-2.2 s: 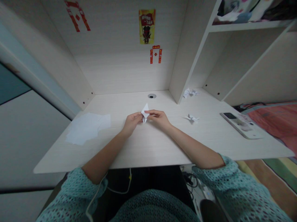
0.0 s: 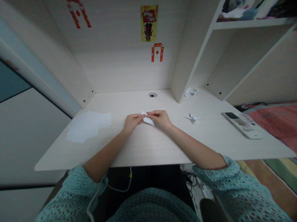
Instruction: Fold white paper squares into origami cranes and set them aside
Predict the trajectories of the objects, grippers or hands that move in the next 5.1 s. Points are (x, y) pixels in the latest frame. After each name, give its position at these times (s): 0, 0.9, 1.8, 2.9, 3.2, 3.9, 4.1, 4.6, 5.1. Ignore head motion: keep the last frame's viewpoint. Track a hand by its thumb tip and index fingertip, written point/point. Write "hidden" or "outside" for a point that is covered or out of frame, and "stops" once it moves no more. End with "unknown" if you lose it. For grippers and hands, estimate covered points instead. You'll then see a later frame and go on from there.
left hand: (145, 115)/(146, 118) (145, 115)/(146, 116) (142, 113)/(143, 114) (143, 112)/(145, 115) (145, 113)/(144, 120) (142, 111)/(143, 113) (134, 107)/(137, 110) (148, 117)/(147, 121) (148, 121)/(147, 125)
right hand: (147, 116)/(147, 115) (146, 117)/(147, 119) (145, 120)/(147, 124) (145, 119)/(150, 124) (145, 120)/(151, 125) (144, 120)/(146, 124) (144, 120)/(147, 124) (148, 115)/(147, 118) (146, 119)/(149, 121)

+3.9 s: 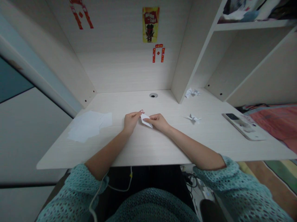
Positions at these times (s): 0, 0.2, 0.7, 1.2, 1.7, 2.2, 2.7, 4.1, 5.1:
partly folded white origami paper: (146, 120) (145, 120) (149, 116) (150, 120) (150, 120) (148, 118) (147, 117) (146, 111) (148, 113)
left hand: (143, 111)/(144, 113) (135, 107)/(138, 110) (148, 117)/(148, 121) (149, 121)/(147, 125) (149, 119)/(147, 124) (147, 116)/(147, 119) (149, 116)/(148, 118) (145, 114)/(144, 111) (147, 116)/(146, 113)
right hand: (145, 120)/(146, 124) (145, 120)/(147, 124) (149, 115)/(148, 118) (147, 119)/(150, 121) (151, 112)/(152, 116) (152, 111)/(152, 113) (152, 111)/(152, 114) (153, 110)/(152, 104) (150, 114)/(148, 113)

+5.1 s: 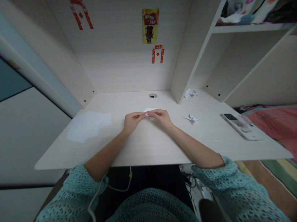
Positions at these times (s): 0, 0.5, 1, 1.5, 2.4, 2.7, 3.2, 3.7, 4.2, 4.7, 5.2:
left hand: (146, 116)/(146, 113) (146, 115)/(146, 114) (146, 115)/(145, 113) (143, 114)/(143, 112) (146, 114)/(145, 109) (144, 113)/(144, 108) (145, 113)/(144, 108) (145, 112)/(144, 108) (146, 114)/(141, 108) (147, 115)/(142, 111) (146, 115)/(145, 111)
right hand: (149, 114)/(148, 113) (151, 112)/(150, 113) (151, 112)/(150, 112) (153, 110)/(152, 110) (150, 113)/(149, 112) (150, 113)/(148, 109) (150, 113)/(149, 109) (150, 112)/(149, 109) (151, 112)/(157, 111) stops

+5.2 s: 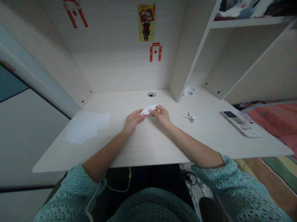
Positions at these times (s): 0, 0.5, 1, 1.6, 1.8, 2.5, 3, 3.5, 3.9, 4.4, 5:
left hand: (145, 115)/(143, 111) (145, 115)/(143, 110) (146, 117)/(144, 110) (147, 116)/(145, 118) (143, 113)/(142, 115) (143, 113)/(144, 110) (144, 115)/(144, 110) (144, 115)/(144, 111) (145, 116)/(146, 113) (144, 114)/(145, 113) (142, 113)/(143, 111)
right hand: (150, 111)/(157, 111) (149, 112)/(157, 111) (153, 109)/(157, 108) (149, 113)/(147, 110) (146, 117)/(145, 113) (146, 115)/(145, 112) (147, 114)/(145, 113) (147, 114)/(145, 114) (148, 113)/(148, 113) (148, 114)/(148, 114) (149, 112)/(149, 112)

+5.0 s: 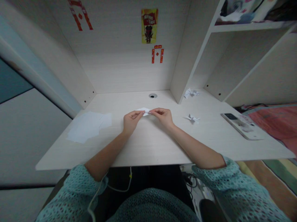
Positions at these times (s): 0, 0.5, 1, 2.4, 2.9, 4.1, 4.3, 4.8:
left hand: (144, 113)/(144, 112) (145, 113)/(144, 112) (144, 113)/(144, 112) (145, 113)/(143, 112) (144, 113)/(136, 115) (145, 113)/(135, 116) (143, 113)/(133, 115) (141, 112)/(131, 114)
right hand: (150, 113)/(150, 112) (151, 112)/(151, 112) (150, 114)/(151, 107) (150, 113)/(149, 111) (151, 113)/(155, 112) (150, 114)/(154, 108) (151, 113)/(151, 106) (150, 116)/(148, 104)

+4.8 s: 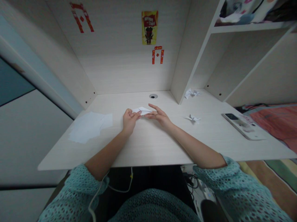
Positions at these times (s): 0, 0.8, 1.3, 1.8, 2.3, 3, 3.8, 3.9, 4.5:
left hand: (142, 112)/(132, 115) (140, 110)/(136, 107) (143, 115)/(145, 111) stops
right hand: (151, 116)/(149, 105) (151, 113)/(149, 111) (148, 118)/(147, 111) (150, 116)/(148, 113) stops

